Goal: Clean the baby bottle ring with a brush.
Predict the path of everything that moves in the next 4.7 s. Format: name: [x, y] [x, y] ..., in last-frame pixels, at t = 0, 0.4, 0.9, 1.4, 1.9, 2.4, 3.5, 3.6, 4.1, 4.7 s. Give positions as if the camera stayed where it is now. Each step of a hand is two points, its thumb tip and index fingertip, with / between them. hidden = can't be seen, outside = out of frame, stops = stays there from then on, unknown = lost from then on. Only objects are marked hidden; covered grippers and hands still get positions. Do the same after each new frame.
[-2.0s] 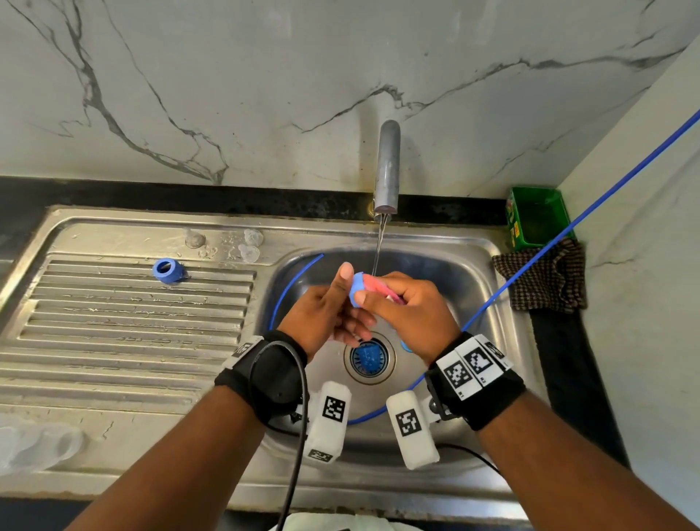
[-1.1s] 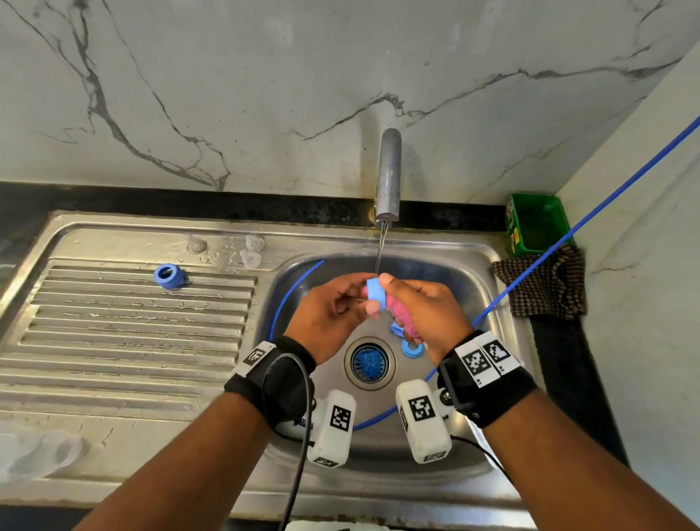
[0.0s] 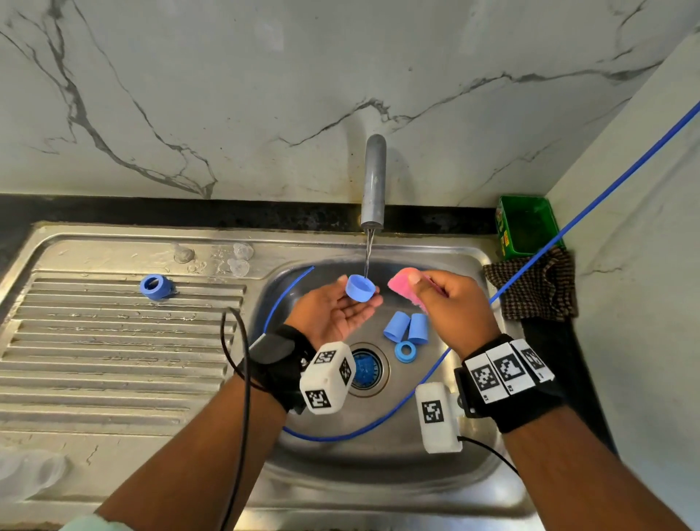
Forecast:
pink sponge bottle brush with white handle: [406, 285] [411, 284] [412, 289] [412, 297] [404, 308] [371, 328] [451, 320] [455, 322] [448, 329] [447, 327]
periwinkle blue bottle ring: [360, 288] [368, 279] [367, 271] [368, 269] [348, 302] [205, 295] [186, 301] stops
sky blue bottle ring: [405, 351] [405, 351] [405, 351] [405, 351] [405, 351] [405, 351] [405, 351] [405, 351] [412, 362] [365, 294]
left hand: [346, 282]/[366, 287] [356, 271]/[373, 270] [352, 263]/[376, 266] [352, 259]/[378, 266] [366, 308]/[358, 288] [213, 306]/[198, 277] [396, 345]/[403, 336] [402, 351]/[409, 343] [402, 359]/[405, 356] [379, 301]/[360, 282]
right hand: [411, 272]/[401, 281] [418, 272]/[410, 286] [419, 276]/[409, 286] [416, 280]/[405, 289] [409, 291]/[396, 298] [372, 313]/[367, 324] [448, 293]/[441, 306] [452, 295]/[443, 307] [446, 306]/[440, 317] [443, 302]/[439, 315]

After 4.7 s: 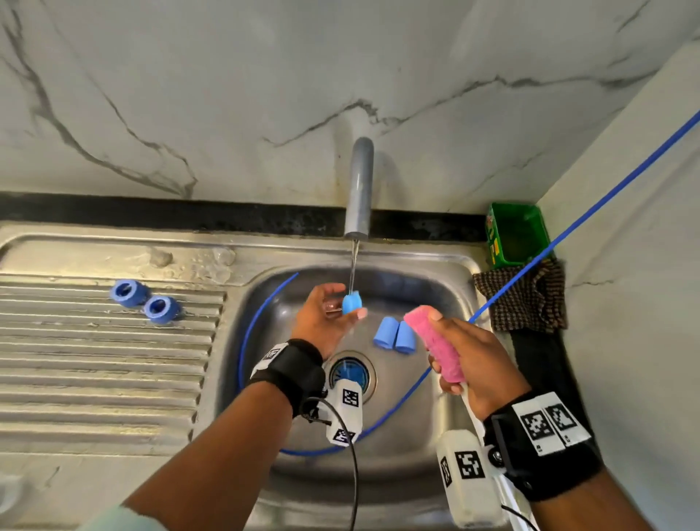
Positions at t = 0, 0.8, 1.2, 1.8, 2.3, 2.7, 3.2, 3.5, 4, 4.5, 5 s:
pink sponge bottle brush with white handle: [434, 342] [389, 295] [366, 317] [386, 301] [378, 305] [377, 304] [376, 307] [379, 303] stops
sky blue bottle ring: [351, 303] [342, 321] [335, 296] [350, 298] [357, 318] [358, 323] [357, 324] [360, 319] stops
left hand: [365, 311]/[346, 291] [336, 316]/[351, 308] [332, 295]/[346, 310] [345, 287]/[355, 279] [361, 307]/[354, 303] [354, 308]/[349, 316] [353, 315]/[366, 335] [357, 323]/[362, 337] [357, 321]/[362, 333] [356, 316]/[361, 335] [355, 321]/[364, 329]
right hand: [431, 315]/[426, 328] [378, 303]/[383, 280] [353, 328]/[360, 301] [363, 308]/[373, 288] [371, 310]/[378, 307] [365, 307]/[374, 307] [366, 311]/[366, 308] [364, 304]/[358, 293] [367, 301]/[355, 295] stops

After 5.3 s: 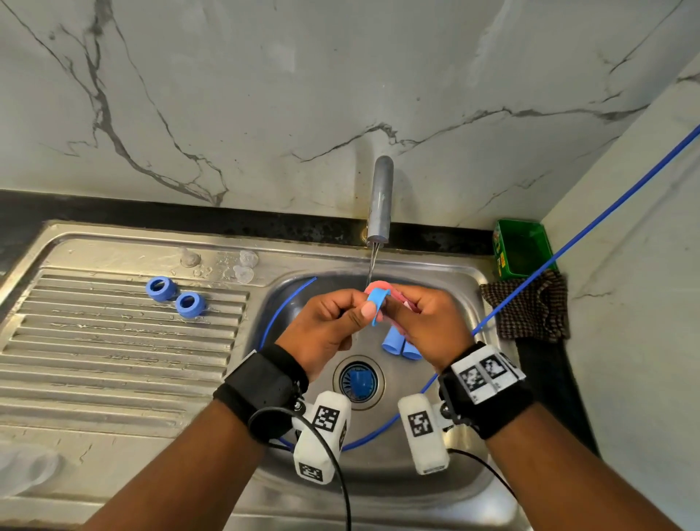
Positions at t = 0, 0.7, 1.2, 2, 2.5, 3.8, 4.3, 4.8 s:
pink sponge bottle brush with white handle: [390, 293] [385, 301] [385, 303] [384, 304] [394, 296] [389, 301] [386, 302] [401, 306]
sky blue bottle ring: [377, 303] [373, 321] [372, 315] [371, 319] [378, 305] [365, 303] [370, 313] [376, 320]
left hand: [377, 306]/[376, 321] [373, 302]/[378, 324] [377, 309]/[375, 328] [373, 308]/[376, 325] [375, 305]/[378, 317] [358, 297]/[371, 278] [356, 298]/[379, 293] [361, 311]/[383, 307]
right hand: [380, 293]/[371, 283] [384, 305]/[372, 295] [381, 305]/[371, 296] [379, 307]/[371, 297] [381, 294]/[374, 288] [388, 306]/[381, 276] [386, 309]/[381, 281] [396, 311]/[388, 288]

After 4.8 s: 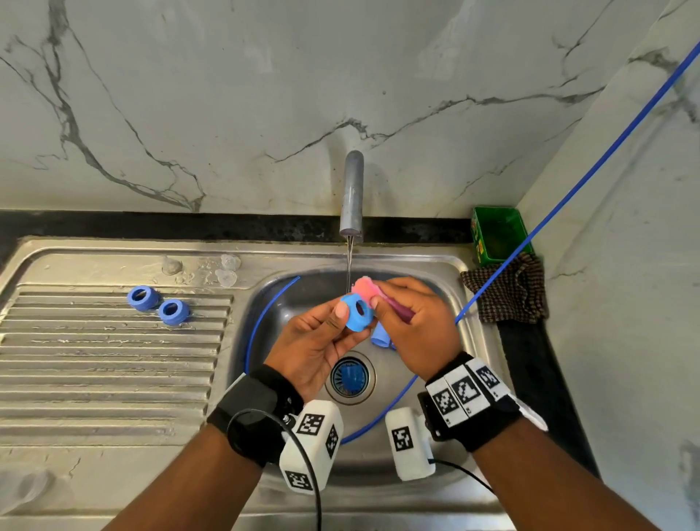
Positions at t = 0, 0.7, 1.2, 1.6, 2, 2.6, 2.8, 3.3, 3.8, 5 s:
pink sponge bottle brush with white handle: [378, 297] [374, 299] [374, 300] [392, 291] [379, 303] [395, 311] [382, 308] [390, 324] [386, 292] [380, 300]
sky blue bottle ring: [355, 312] [352, 312] [352, 305] [343, 305] [349, 305] [375, 312] [364, 310] [368, 302] [367, 287] [356, 302]
left hand: [340, 305]/[363, 299] [337, 303]/[359, 299] [343, 294]/[360, 287] [361, 315]/[348, 295] [373, 326]/[356, 283] [390, 328]/[385, 288] [366, 303]/[375, 293] [373, 316]/[375, 281] [373, 296]/[368, 275] [348, 277]/[372, 321]
right hand: [374, 302]/[365, 280] [373, 303]/[366, 281] [370, 303]/[366, 277] [389, 296]/[389, 270] [373, 306]/[369, 286] [381, 312]/[372, 303] [378, 301]/[364, 298] [380, 290]/[364, 295] [372, 293]/[366, 291] [358, 297]/[352, 304]

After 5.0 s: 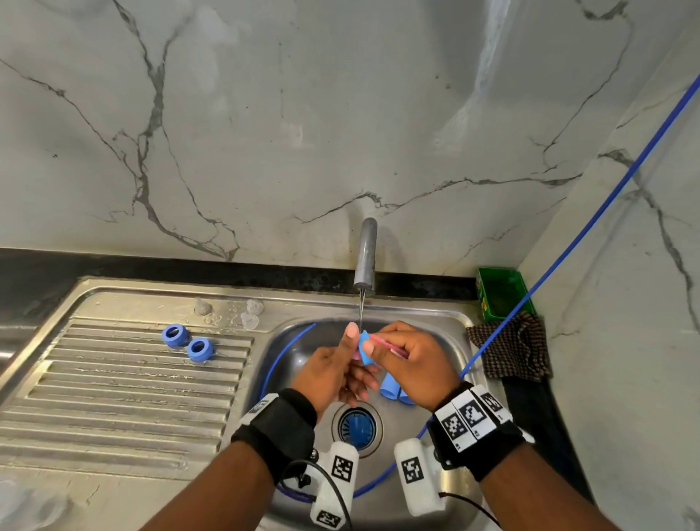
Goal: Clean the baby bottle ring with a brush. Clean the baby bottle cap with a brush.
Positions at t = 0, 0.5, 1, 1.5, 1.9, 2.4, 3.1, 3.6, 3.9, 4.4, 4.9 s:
pink sponge bottle brush with white handle: [386, 346] [380, 348] [382, 351] [384, 345] [388, 341] [416, 341] [422, 351] [415, 382] [392, 402] [339, 410] [352, 404]
sky blue bottle ring: [364, 347] [362, 341] [367, 338] [369, 343] [353, 340] [361, 324] [363, 310] [352, 346] [314, 383] [182, 369] [174, 361]
left hand: [359, 324]/[378, 366] [360, 326]/[373, 352] [374, 350]/[373, 328] [374, 354]/[375, 334] [357, 342]/[364, 337] [355, 323]/[369, 323] [355, 311]/[374, 309] [359, 348]/[357, 343] [327, 393]/[317, 365] [189, 377]/[177, 360] [177, 370]/[154, 345]
right hand: [366, 342]/[361, 349] [362, 347]/[356, 349] [375, 327]/[364, 338] [373, 340]/[369, 347] [394, 327]/[389, 345] [426, 327]/[410, 336] [429, 333]/[415, 345] [424, 365]/[403, 370] [402, 374]/[381, 384] [345, 389]/[331, 393] [353, 381]/[340, 383]

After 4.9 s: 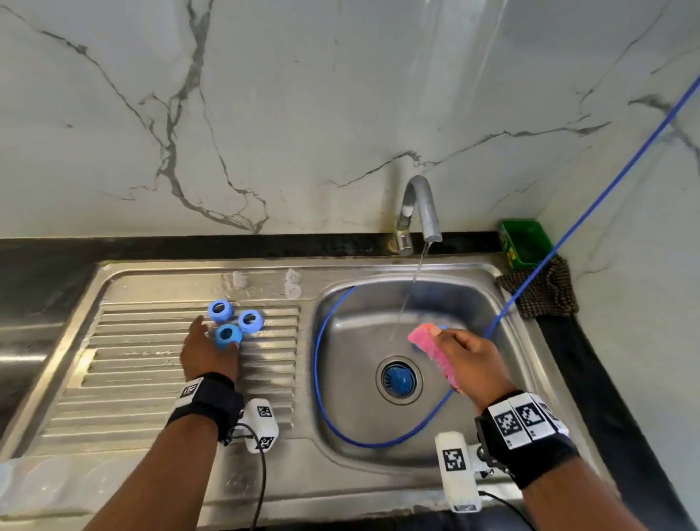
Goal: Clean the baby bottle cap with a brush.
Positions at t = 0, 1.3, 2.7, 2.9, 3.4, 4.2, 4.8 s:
pink sponge bottle brush with white handle: [433, 348] [508, 330] [459, 310] [457, 306] [449, 319] [478, 304] [472, 317]
translucent blue bottle cap: [399, 380] [405, 377] [436, 330] [435, 323] [439, 317] [445, 319] [442, 323]
left hand: [233, 343]/[204, 322] [407, 379]/[401, 360] [428, 316]/[442, 314] [422, 310]/[444, 312] [414, 306]/[445, 309] [423, 315]/[435, 304] [434, 325]/[435, 306]
right hand: [431, 327]/[418, 331] [498, 310]/[500, 322] [454, 321]/[449, 293] [456, 316]/[444, 288] [460, 332]/[442, 300] [476, 311]/[467, 279] [469, 325]/[461, 293]

